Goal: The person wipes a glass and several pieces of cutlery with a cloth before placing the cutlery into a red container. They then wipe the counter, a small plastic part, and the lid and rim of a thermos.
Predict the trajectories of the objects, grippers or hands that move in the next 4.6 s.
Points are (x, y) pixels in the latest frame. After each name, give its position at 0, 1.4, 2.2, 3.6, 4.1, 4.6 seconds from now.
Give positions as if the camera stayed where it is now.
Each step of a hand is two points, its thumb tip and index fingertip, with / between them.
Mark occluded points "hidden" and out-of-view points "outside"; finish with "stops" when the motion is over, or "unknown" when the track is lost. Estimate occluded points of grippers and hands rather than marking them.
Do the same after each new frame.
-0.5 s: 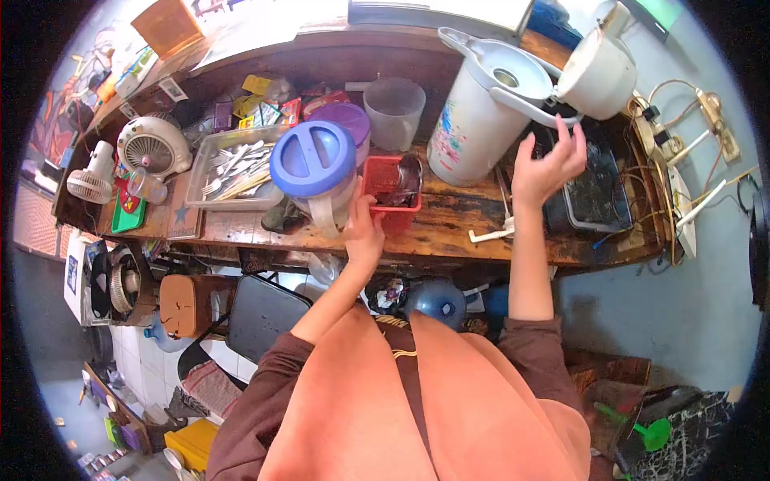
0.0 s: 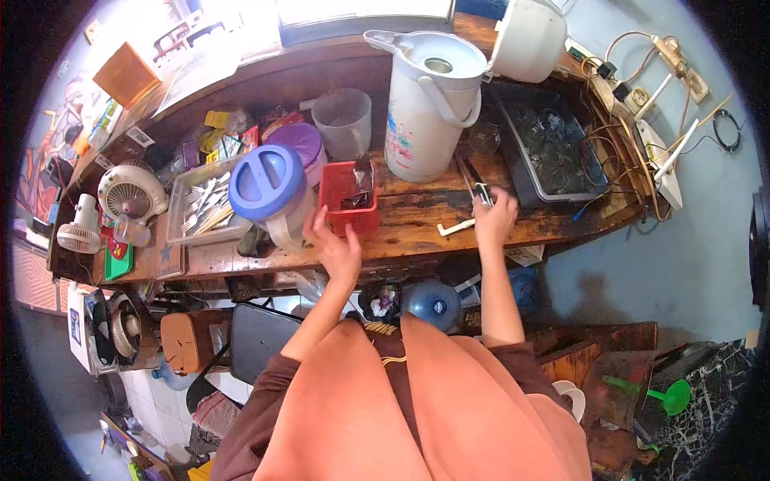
white thermos with hinged lid: (430, 106) (430, 106) (430, 106) (445, 110) (511, 248) (465, 471)
black-handled metal utensil: (479, 186) (488, 189) (514, 211) stops
white plastic pump spout with tube: (469, 221) (476, 219) (483, 217) (489, 219) stops
left hand: (349, 227)/(325, 207) (463, 258)/(477, 230) (475, 240)/(485, 222) (429, 97)/(407, 76) (453, 279)/(457, 177) outside/(477, 449)
right hand: (478, 196)/(496, 188) (500, 209)/(507, 204) (506, 216)/(515, 216) (496, 132)/(502, 110) (491, 317)/(533, 304) outside

